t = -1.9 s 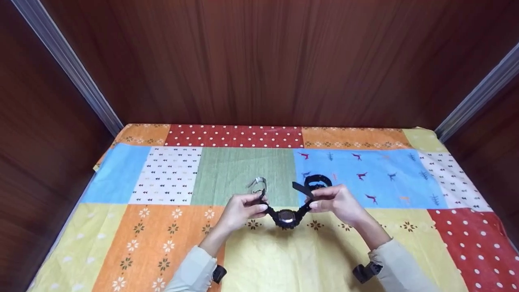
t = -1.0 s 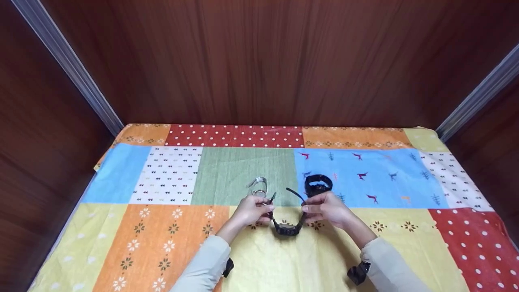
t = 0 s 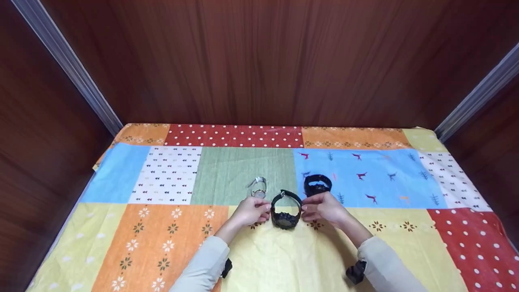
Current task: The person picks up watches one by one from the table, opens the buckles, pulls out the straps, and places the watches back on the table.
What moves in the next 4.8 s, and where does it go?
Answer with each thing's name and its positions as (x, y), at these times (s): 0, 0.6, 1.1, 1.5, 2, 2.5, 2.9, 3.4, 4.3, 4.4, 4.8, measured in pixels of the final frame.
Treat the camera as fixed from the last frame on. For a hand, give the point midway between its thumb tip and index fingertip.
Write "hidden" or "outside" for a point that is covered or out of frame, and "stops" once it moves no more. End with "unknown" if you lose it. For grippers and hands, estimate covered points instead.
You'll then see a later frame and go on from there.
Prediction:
white-strap watch with rose-gold case: (259, 188) (259, 188) (259, 188) (259, 188) (259, 188) (259, 188) (258, 190) (257, 189) (274, 186) (275, 187) (290, 194)
left hand: (274, 202) (255, 192) (251, 190) (252, 190) (253, 190) (256, 189) (254, 188) (254, 191) (270, 188) (271, 189) (286, 196)
right hand: (306, 203) (310, 187) (296, 176) (279, 175) (273, 180) (272, 185) (271, 185) (271, 185) (290, 180) (291, 180) (307, 188)

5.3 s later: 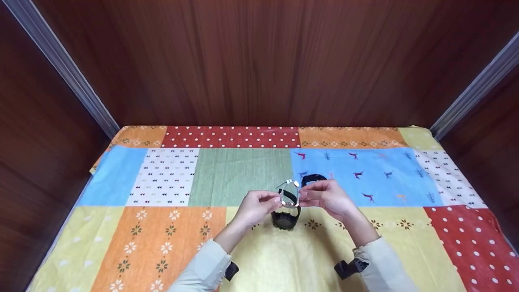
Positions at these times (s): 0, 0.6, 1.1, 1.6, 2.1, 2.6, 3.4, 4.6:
left hand: (284, 196) (283, 193) (280, 188) (284, 188) (286, 190) (286, 190) (290, 185) (291, 185)
right hand: (304, 190) (302, 188) (298, 184) (298, 188) (297, 192) (292, 186) stops

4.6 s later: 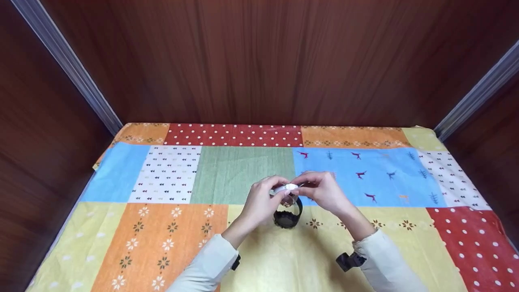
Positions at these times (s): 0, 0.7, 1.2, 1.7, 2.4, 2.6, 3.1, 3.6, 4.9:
left hand: (293, 184) (291, 186) (293, 187) (291, 190) (288, 194) (288, 192) (295, 189) stops

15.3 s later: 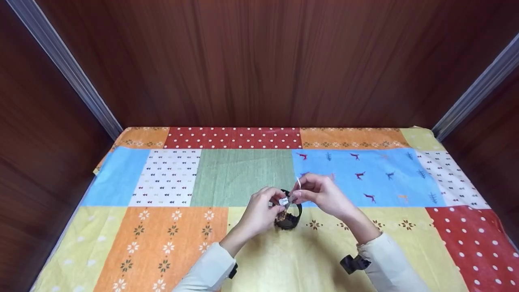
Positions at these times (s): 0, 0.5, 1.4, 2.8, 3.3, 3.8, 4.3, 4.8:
white-strap watch with rose-gold case: (285, 208) (285, 209) (284, 208) (285, 197) (281, 197) (272, 199) (263, 203) (252, 207)
left hand: (289, 200) (291, 200) (291, 198) (278, 180) (273, 180) (264, 182) (256, 186) (244, 191)
right hand: (298, 190) (297, 190) (294, 199) (300, 191) (294, 190) (286, 192) (277, 195) (264, 198)

